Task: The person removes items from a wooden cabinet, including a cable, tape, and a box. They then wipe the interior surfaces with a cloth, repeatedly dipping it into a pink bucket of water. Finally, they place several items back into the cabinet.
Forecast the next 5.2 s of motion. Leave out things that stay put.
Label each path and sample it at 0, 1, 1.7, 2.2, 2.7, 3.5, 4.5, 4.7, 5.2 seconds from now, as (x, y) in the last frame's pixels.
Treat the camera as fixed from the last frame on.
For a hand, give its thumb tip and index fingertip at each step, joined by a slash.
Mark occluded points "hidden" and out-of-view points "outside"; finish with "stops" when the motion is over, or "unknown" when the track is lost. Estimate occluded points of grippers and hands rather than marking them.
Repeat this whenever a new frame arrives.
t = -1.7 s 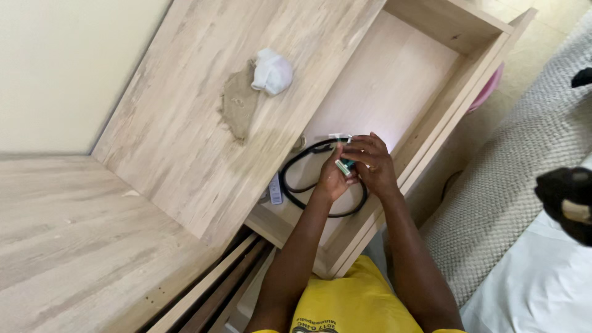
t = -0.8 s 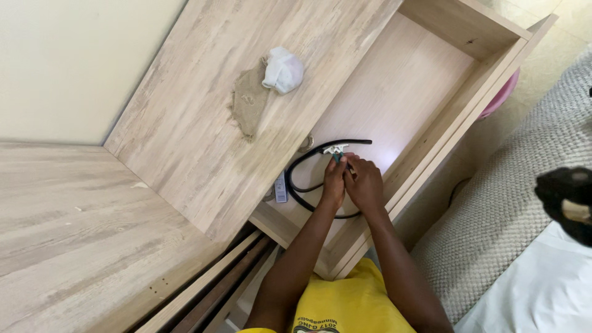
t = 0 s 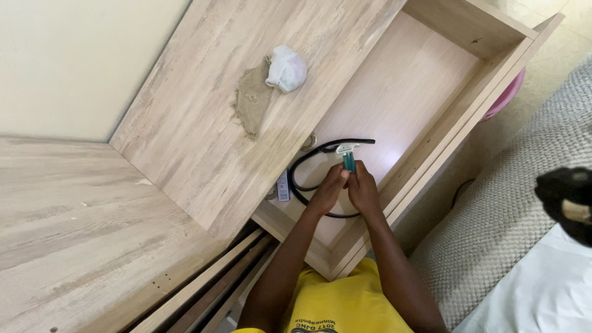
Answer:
bunch of teal disposable razors: (348, 157) (361, 168) outside outside hidden hidden hidden hidden hidden
Pepsodent toothpaste box: (283, 187) (325, 155) (582, 257) outside hidden hidden hidden hidden hidden
stack of gold rings: (308, 142) (308, 142) (308, 142) (308, 142) (308, 142) (308, 142) (298, 160) (295, 168) (310, 172)
left hand: (346, 171)/(351, 174) (327, 171)/(312, 160) (479, 236)/(476, 197) (402, 197)/(398, 181) (343, 188)/(333, 175) (318, 142)/(314, 131) (291, 167)/(281, 159) (296, 186)/(279, 176) (283, 169)/(276, 164)
right hand: (350, 170)/(346, 170) (352, 173)/(353, 174) (581, 264)/(590, 267) outside (550, 270)/outside (365, 43)/(373, 22) (302, 157)/(306, 146) (305, 150)/(305, 142) (318, 166)/(326, 151)

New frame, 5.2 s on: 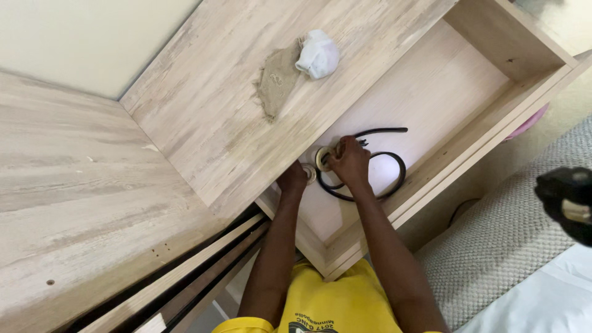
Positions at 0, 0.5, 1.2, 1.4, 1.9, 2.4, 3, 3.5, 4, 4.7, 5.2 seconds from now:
stack of gold rings: (324, 159) (327, 175) (340, 176) (345, 175) (351, 178) (344, 170) (363, 181) (424, 188) outside outside outside
black belt: (370, 168) (370, 168) (370, 168) (370, 168) (370, 168) (370, 168) (370, 168) (370, 168) (370, 168) (370, 168) (357, 179)
left hand: (293, 155)/(287, 149) (292, 164)/(285, 157) (325, 171)/(320, 156) (339, 167)/(345, 158) (339, 162)/(355, 162) (330, 155)/(351, 158) (355, 163)/(363, 160) (375, 174)/(374, 158) (376, 176)/(375, 166) (363, 181)/(358, 163) (350, 177)/(344, 158)
right hand: (332, 157)/(342, 143) (334, 174)/(344, 163) (356, 176)/(367, 155) (349, 187)/(359, 160) (356, 171)/(366, 157) (335, 193)/(337, 182) (347, 191)/(364, 159) (391, 193)/(429, 164) outside outside (408, 225)/(438, 211)

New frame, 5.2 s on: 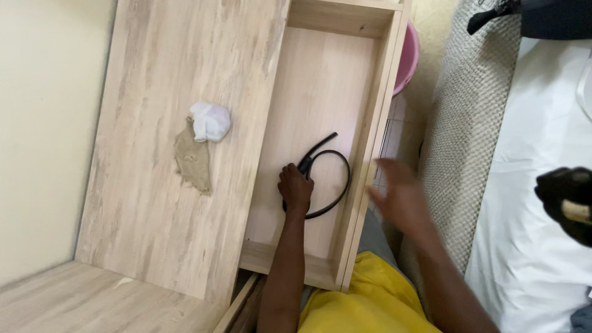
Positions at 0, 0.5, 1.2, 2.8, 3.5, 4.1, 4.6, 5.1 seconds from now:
black belt: (316, 178) (310, 185) (316, 171) outside hidden hidden hidden hidden
small white bundled cloth: (210, 122) (210, 122) (210, 122) (588, 193) hidden hidden hidden hidden
beige cleaning rag: (192, 159) (192, 159) (192, 159) (192, 159) (192, 159) (182, 137) (306, 155) (310, 141)
left hand: (309, 180)/(294, 168) (295, 192)/(289, 181) (322, 183)/(312, 165) (553, 190)/(577, 171) (418, 173)/(415, 149) (192, 142)/(187, 143) (288, 146)/(291, 143) (297, 137)/(300, 137)
right hand: (368, 195)/(382, 167) (317, 197)/(342, 172) (313, 206)/(322, 161) outside unknown

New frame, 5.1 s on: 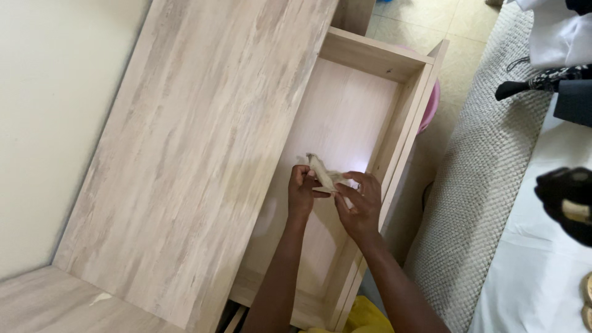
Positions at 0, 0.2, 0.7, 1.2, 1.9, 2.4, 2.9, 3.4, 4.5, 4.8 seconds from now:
beige cleaning rag: (327, 178) (327, 176) (342, 124) (342, 119) (334, 118) (375, 60) (371, 59) (352, 81) (353, 89) (414, 82)
left hand: (312, 171)/(314, 171) (316, 172)/(318, 170) (316, 140)/(316, 132) (298, 133)/(300, 133) (298, 132)/(300, 131) (300, 130)/(304, 129) (302, 128)/(304, 127) (303, 124)/(304, 125) (300, 128)/(302, 130) (299, 127)/(302, 128)
right hand: (336, 194)/(339, 185) (336, 186)/(338, 178) (347, 119)/(347, 117) (379, 73)/(383, 71) (346, 104)/(361, 94) (381, 79)/(389, 80) (371, 69)/(376, 67) (331, 104)/(337, 94) (358, 121)/(367, 93) (429, 109)/(435, 93)

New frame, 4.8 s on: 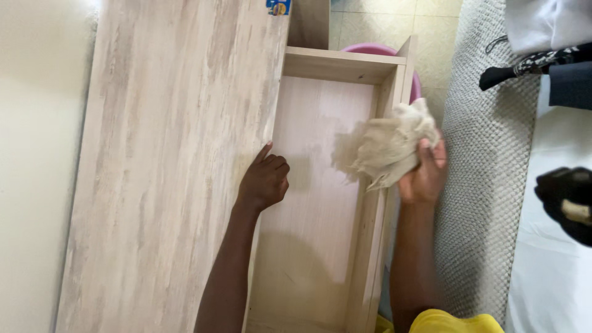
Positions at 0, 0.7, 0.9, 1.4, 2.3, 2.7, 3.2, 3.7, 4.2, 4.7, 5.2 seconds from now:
beige cleaning rag: (396, 143) (413, 146) (408, 167) (411, 108) (399, 143) (394, 158) (403, 145) (408, 144) (408, 144) (412, 159) (419, 160)
pink plastic basin: (393, 79) (400, 104) (405, 119) (412, 140) stops
left hand: (280, 175)/(283, 176) (280, 171)/(284, 169) (279, 171)/(283, 168) (281, 167)/(284, 165) (277, 167)/(281, 164) (278, 168)/(283, 166) (279, 172)/(282, 173) (333, 178)/(335, 174) (400, 204)/(401, 195) (391, 200)/(398, 194) (385, 205)/(394, 196)
right hand: (419, 143)/(423, 120) (374, 148)/(375, 147) (375, 157)/(372, 162) (398, 130)/(402, 113) (369, 155)/(369, 155) (383, 141)/(378, 145) (396, 128)/(393, 129) (395, 132)/(392, 133) (400, 129)/(401, 134) (408, 131)/(401, 133) (407, 138)/(407, 134)

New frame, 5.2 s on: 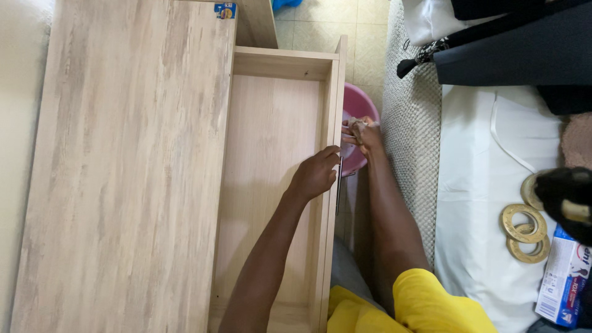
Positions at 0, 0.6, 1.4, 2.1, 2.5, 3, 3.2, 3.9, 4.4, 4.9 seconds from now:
beige cleaning rag: (357, 130) (360, 116) (359, 128) (295, 162) (279, 168) (287, 164) (284, 176) (271, 183) (280, 150) (283, 105)
left hand: (332, 172)/(338, 162) (331, 172)/(336, 164) (335, 172)/(339, 160) (303, 172)/(289, 154) (269, 166)/(266, 161) (260, 157)/(261, 159) (250, 166)/(247, 163) (249, 162)/(243, 154) (220, 150)/(221, 136) (214, 142)/(222, 132)
right hand: (352, 121)/(352, 118) (349, 108)/(351, 123) (356, 127)/(358, 117) (304, 163)/(303, 152) (296, 165)/(293, 163) (308, 155)/(307, 155) (313, 143)/(310, 150) (274, 169)/(281, 166) (271, 173)/(274, 157) (267, 115)/(289, 98)

